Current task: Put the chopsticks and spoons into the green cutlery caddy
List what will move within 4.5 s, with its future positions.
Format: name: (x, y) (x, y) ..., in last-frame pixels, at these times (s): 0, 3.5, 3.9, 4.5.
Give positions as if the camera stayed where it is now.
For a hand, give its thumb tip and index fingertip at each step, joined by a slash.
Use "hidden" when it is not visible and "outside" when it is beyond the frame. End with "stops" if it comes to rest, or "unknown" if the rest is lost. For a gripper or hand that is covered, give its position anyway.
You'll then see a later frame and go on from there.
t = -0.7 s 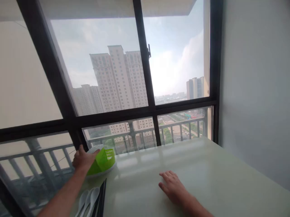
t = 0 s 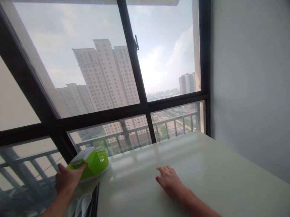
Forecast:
pair of black chopsticks: (95, 201) hidden (98, 203) (110, 189)

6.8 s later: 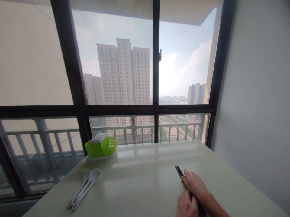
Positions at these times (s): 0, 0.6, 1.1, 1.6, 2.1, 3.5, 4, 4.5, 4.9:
green cutlery caddy: (101, 147) (101, 147) (101, 147) (101, 147) (101, 147) (101, 147) (101, 147) (107, 148) (154, 142)
white plastic spoon: (89, 186) (89, 186) (89, 186) (100, 181) (107, 178) (180, 190) (179, 184) stops
white plastic spoon: hidden hidden hidden hidden (105, 176) (178, 186) (178, 182) (178, 182) hidden
white plastic spoon: (82, 186) (82, 186) (82, 186) (94, 181) (104, 177) (176, 187) (175, 185) stops
left hand: (203, 214)/(196, 201) (200, 216)/(197, 199) outside/(198, 200) (101, 178)/(95, 179) (102, 187)/(103, 191) (176, 208)/(169, 192) (101, 144)/(90, 137) (106, 140)/(100, 136) (150, 136)/(146, 132)
right hand: (184, 177)/(185, 177) (186, 176)/(187, 180) (188, 175)/(189, 178) (191, 175)/(196, 182) (165, 193)/(167, 196) (177, 175)/(179, 174) (188, 164)/(191, 167) (186, 164)/(188, 166) (187, 164)/(188, 165)

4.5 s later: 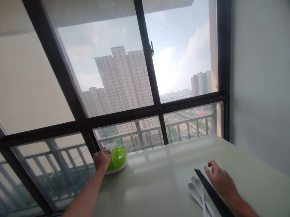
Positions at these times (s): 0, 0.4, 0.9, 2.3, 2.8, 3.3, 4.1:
green cutlery caddy: (115, 159) (163, 145) (179, 148) (184, 151) stops
pair of black chopsticks: (211, 192) (211, 192) (211, 192) (211, 192) (208, 184) (207, 183) (171, 177)
left hand: (112, 151)/(105, 147) (158, 139)/(152, 135) (180, 143)/(174, 139) (163, 177)/(161, 182) (165, 182)/(163, 190) (164, 181)/(164, 190) (172, 191)/(176, 190)
right hand: (206, 166)/(208, 168) (207, 166)/(208, 167) (206, 165)/(207, 166) (209, 190)/(212, 187) (210, 184)/(208, 185) (211, 185)/(209, 187) (172, 177)/(172, 177)

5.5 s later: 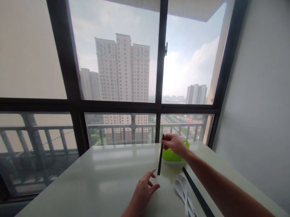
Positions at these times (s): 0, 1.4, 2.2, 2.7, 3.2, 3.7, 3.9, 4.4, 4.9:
pair of black chopsticks: (161, 156) (168, 142) stops
pair of black chopsticks: (197, 193) (197, 193) (197, 193) (195, 184) (161, 173) (162, 178) (161, 169) (167, 139) (167, 140)
left hand: (157, 184)/(157, 172) (156, 183)/(158, 182) (155, 182)/(157, 184) (155, 181)/(157, 186) (159, 186)/(163, 184) (160, 190)/(161, 193) (158, 184)/(161, 181) (153, 174)/(154, 172) (153, 175)/(155, 173)
right hand: (161, 141)/(163, 142) (168, 130)/(170, 131) (195, 184)/(193, 183) (196, 178)/(193, 179) (160, 173)/(161, 175) (163, 163)/(163, 164) (164, 150)/(165, 153) (167, 126)/(168, 127) (168, 128)/(170, 127)

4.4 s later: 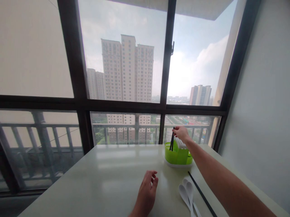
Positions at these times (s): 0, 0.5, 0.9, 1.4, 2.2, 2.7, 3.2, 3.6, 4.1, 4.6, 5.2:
pair of black chopsticks: (202, 193) (202, 193) (202, 193) (206, 194) (163, 178) (177, 131) (169, 140) (171, 141) (172, 141) hidden hidden
white plastic spoon: (190, 195) (190, 195) (190, 195) (190, 195) (190, 195) (190, 195) (190, 195) (190, 195) (190, 195) (188, 195) (186, 142)
left hand: (157, 177)/(158, 175) (157, 178)/(159, 176) (157, 178)/(159, 177) (158, 179)/(159, 181) (163, 186)/(164, 192) (155, 177)/(155, 172) (155, 176)/(156, 175) (155, 177)/(157, 176) (159, 182)/(157, 187) (158, 182)/(152, 192) (159, 183)/(153, 194)
right hand: (172, 127)/(173, 128) (173, 129)/(175, 128) (191, 163)/(194, 165) (199, 183)/(198, 183) (163, 167)/(163, 168) (179, 124)/(178, 126) (168, 135)/(169, 137) (172, 134)/(173, 135) (184, 163)/(186, 166) (185, 182)/(186, 182) (194, 141)/(193, 141)

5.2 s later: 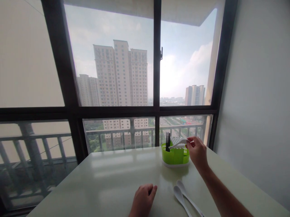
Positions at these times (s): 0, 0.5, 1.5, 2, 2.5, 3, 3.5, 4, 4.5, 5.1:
white plastic spoon: (180, 143) (170, 149) (170, 151) hidden hidden hidden hidden hidden hidden hidden
white plastic spoon: (188, 195) (188, 195) (187, 197) (178, 142) (170, 149) (170, 150) (170, 150) hidden hidden hidden
white plastic spoon: (181, 198) (181, 198) (181, 198) (181, 198) (181, 198) (181, 198) (180, 192) (167, 148) (170, 148) (170, 148)
right hand: (187, 141)/(186, 141) (172, 149)/(170, 151) (184, 182)/(179, 183) (185, 140)/(183, 139) (172, 152)/(168, 152) (176, 176)/(169, 171) (179, 179)/(174, 180) (172, 143)/(169, 144) (171, 151)/(167, 150) (174, 145)/(181, 137)

